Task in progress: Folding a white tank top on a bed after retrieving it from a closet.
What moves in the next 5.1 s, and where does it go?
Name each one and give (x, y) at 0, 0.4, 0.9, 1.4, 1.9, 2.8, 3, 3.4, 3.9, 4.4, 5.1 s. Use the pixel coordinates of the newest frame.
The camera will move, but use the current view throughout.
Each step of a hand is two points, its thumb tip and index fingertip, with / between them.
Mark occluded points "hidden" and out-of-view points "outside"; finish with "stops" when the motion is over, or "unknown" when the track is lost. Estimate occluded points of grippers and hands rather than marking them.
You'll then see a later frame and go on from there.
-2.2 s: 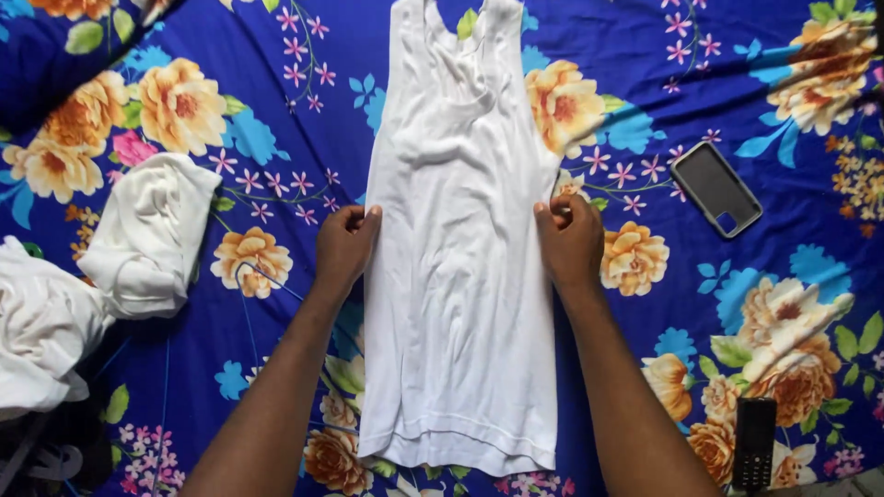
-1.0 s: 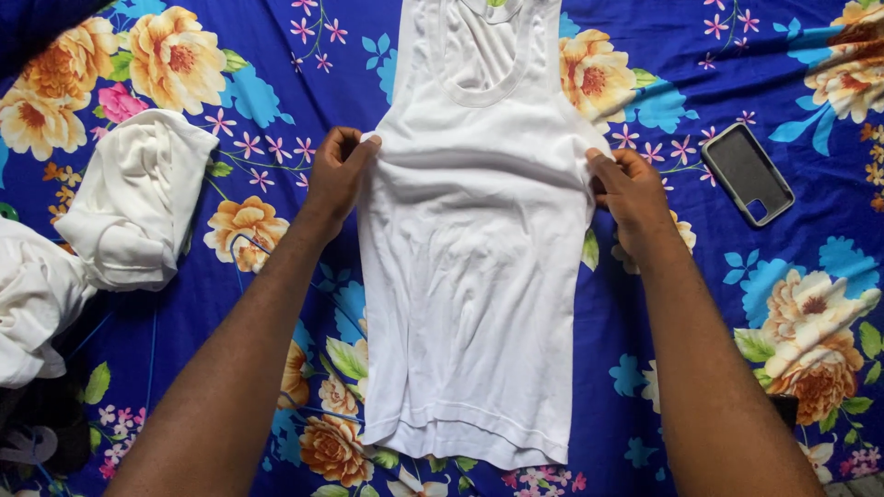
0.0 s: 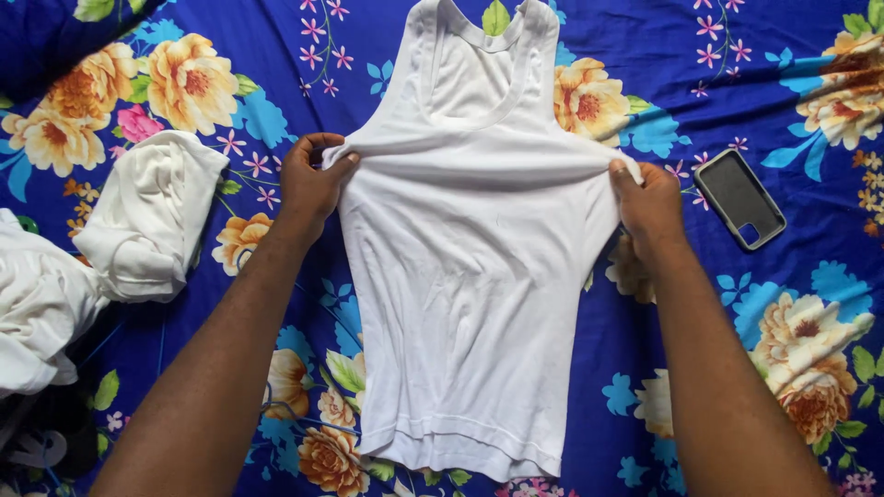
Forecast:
white tank top: (470, 242) (473, 240) (475, 247) (479, 251) (474, 268) (470, 280) (470, 282) (477, 285) (478, 270) (478, 261) (478, 244)
left hand: (358, 158)/(342, 142) (374, 231)/(331, 195) (378, 321)/(358, 296) (380, 358)/(350, 323) (354, 400)/(314, 380) (360, 452)/(367, 418) (356, 466)/(364, 441) (365, 468)/(365, 442) (355, 461)/(356, 445) (328, 190)/(336, 165) (358, 184)/(357, 177)
right hand: (610, 163)/(604, 180) (598, 244)/(609, 241) (577, 316)/(585, 323) (557, 346)/(585, 344) (594, 409)/(613, 401) (579, 455)/(577, 451) (599, 469)/(591, 464) (590, 467)/(584, 462) (591, 460)/(603, 442) (584, 240)/(597, 219) (602, 182)/(616, 176)

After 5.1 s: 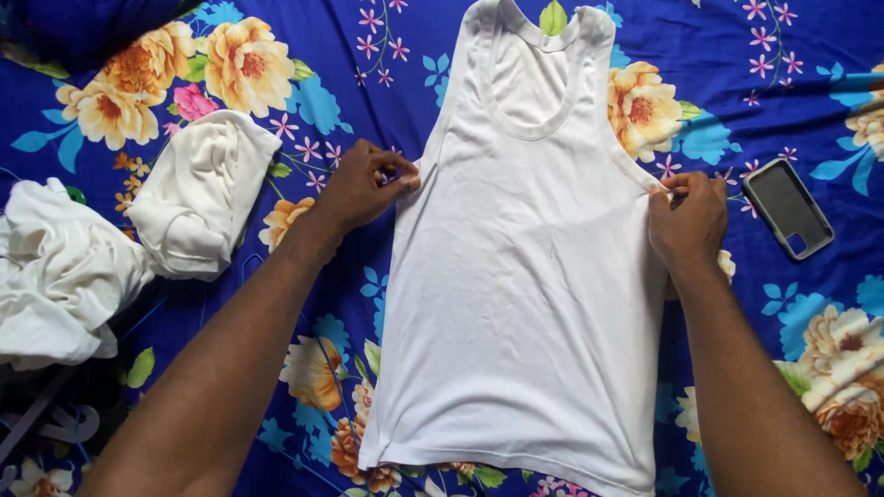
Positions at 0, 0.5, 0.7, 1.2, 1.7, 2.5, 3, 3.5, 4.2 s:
white tank top: (525, 248) (521, 247) (521, 252) (521, 263) (511, 262) (517, 260) (512, 248) (516, 255) (479, 265)
left hand: (416, 180)/(413, 172) (391, 155)/(380, 147) (396, 158)/(391, 153) (402, 182)/(377, 153) (657, 479)/(654, 438) (643, 431)/(637, 420) (644, 425)/(634, 410) (641, 437)/(633, 416) (573, 436)/(569, 421)
right hand: (658, 194)/(673, 188) (668, 188)/(682, 187) (664, 192)/(676, 186) (672, 217)/(693, 201) (657, 269)/(673, 261) (662, 203)/(665, 199) (660, 190)/(663, 186) (670, 190)/(673, 188) (588, 165)/(594, 155)

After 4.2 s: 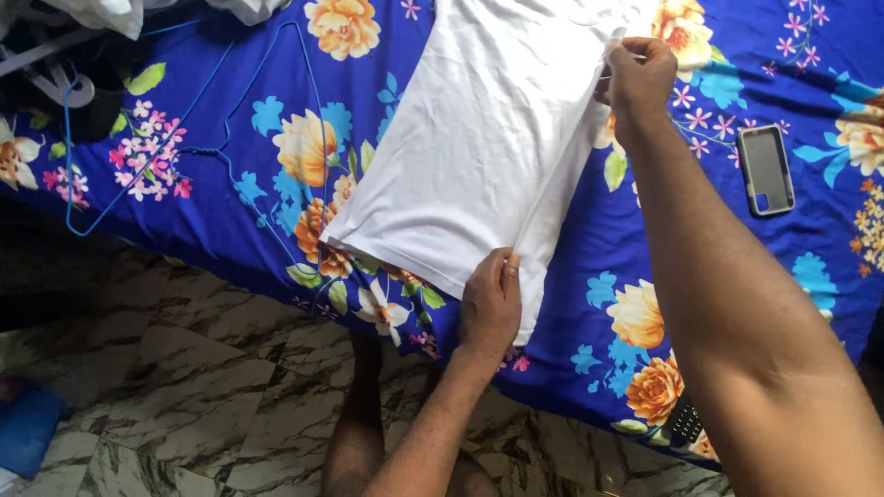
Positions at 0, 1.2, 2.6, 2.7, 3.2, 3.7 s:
white tank top: (483, 117) (482, 116) (505, 119) (512, 117) (492, 122) (497, 133)
left hand: (517, 255)/(515, 257) (523, 260)/(526, 212) (541, 78)/(563, 13) (537, 61)/outside (458, 30)/outside (438, 52)/outside
right hand: (612, 48)/(620, 45) (544, 171)/(561, 141) (557, 93)/(588, 52) (560, 70)/(593, 28) (489, 10)/outside outside

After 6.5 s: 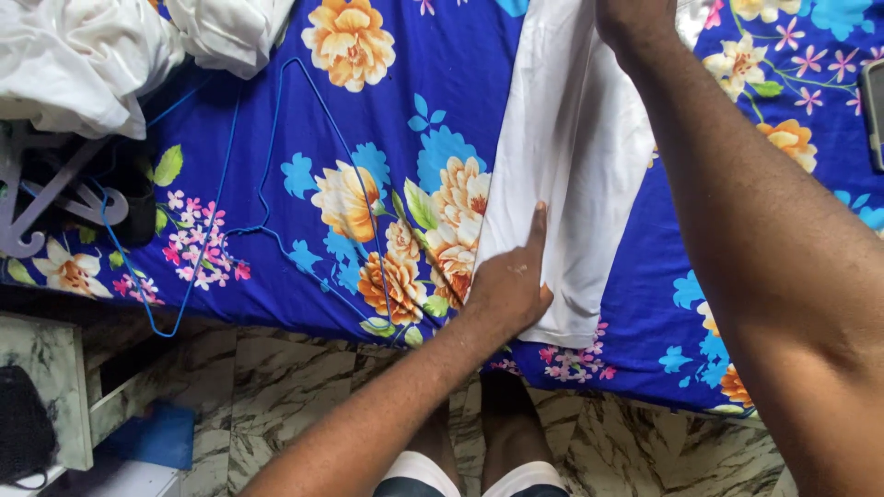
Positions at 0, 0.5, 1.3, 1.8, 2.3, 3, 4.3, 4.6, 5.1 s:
white tank top: (573, 131) (585, 132) (582, 130) (581, 126) (587, 124) (597, 112) (594, 151) (590, 174) (586, 208)
left hand: (542, 288)/(532, 202) (562, 294)/(556, 212) (574, 198)/(558, 126) (593, 208)/(577, 129) (596, 195)/(579, 121) (584, 187)/(567, 112) (549, 246)/(555, 201) (534, 282)/(542, 245) (524, 315)/(534, 296)

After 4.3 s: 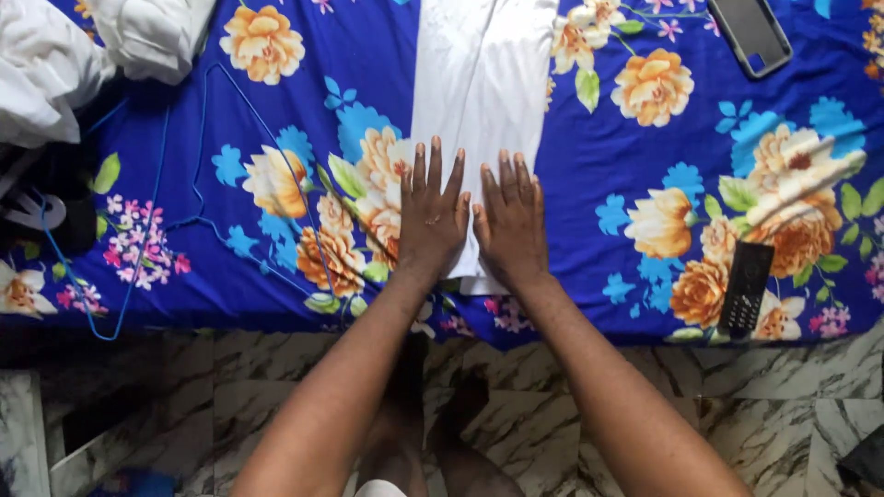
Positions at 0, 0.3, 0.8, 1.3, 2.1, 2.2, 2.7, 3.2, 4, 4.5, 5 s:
white tank top: (481, 97) (479, 114) (478, 141) (476, 146) (476, 159) (474, 162) (476, 157) (479, 126) (485, 49) (485, 14) outside
left hand: (468, 197)/(459, 150) (461, 234)/(456, 192) (454, 264)/(456, 240) (430, 282)/(454, 245) (434, 259)/(443, 246) (430, 259)/(442, 245) (423, 270)/(447, 247) (430, 210)/(431, 193) (451, 135)/(438, 89) (435, 58)/(442, 57) (452, 5)/(451, 0)
right hand: (478, 206)/(490, 162) (479, 253)/(481, 210) (474, 295)/(473, 240) (486, 283)/(478, 248) (499, 277)/(484, 246) (500, 280)/(485, 244) (509, 284)/(485, 249) (508, 229)/(504, 200) (493, 140)/(499, 98) (513, 71)/(517, 53) (542, 2)/(535, 4)

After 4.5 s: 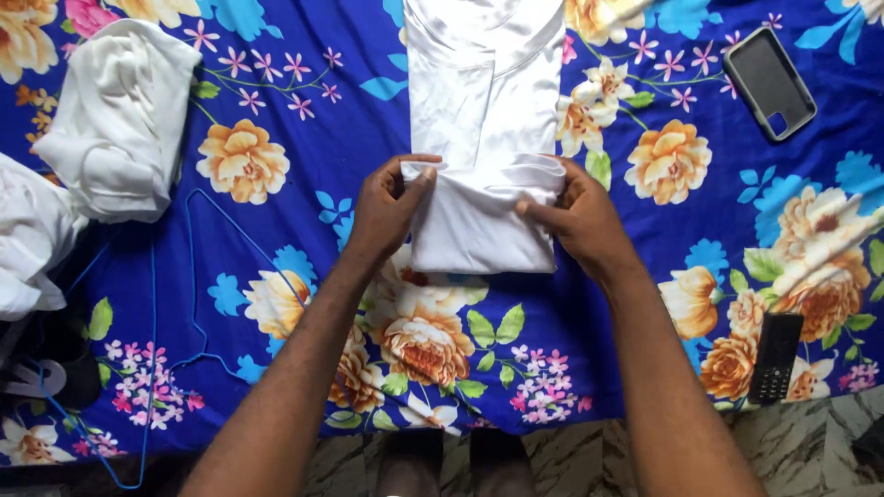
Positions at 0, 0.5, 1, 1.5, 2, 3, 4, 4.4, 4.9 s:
white tank top: (483, 124) (485, 96) (484, 55) (481, 31) (482, 26) (484, 15) (480, 36) (478, 85) (469, 100)
left hand: (433, 172)/(440, 163) (445, 115)/(443, 100) (444, 30)/outside outside outside (468, 80)/(461, 4) (441, 155)/(460, 89) (445, 221)/(457, 161) (451, 70)/(441, 2)
right hand: (521, 192)/(522, 162) (544, 103)/(536, 100) (540, 6)/(518, 2) outside outside (491, 71)/(519, 11) (504, 162)/(507, 95) (511, 225)/(508, 168) (465, 84)/(489, 23)

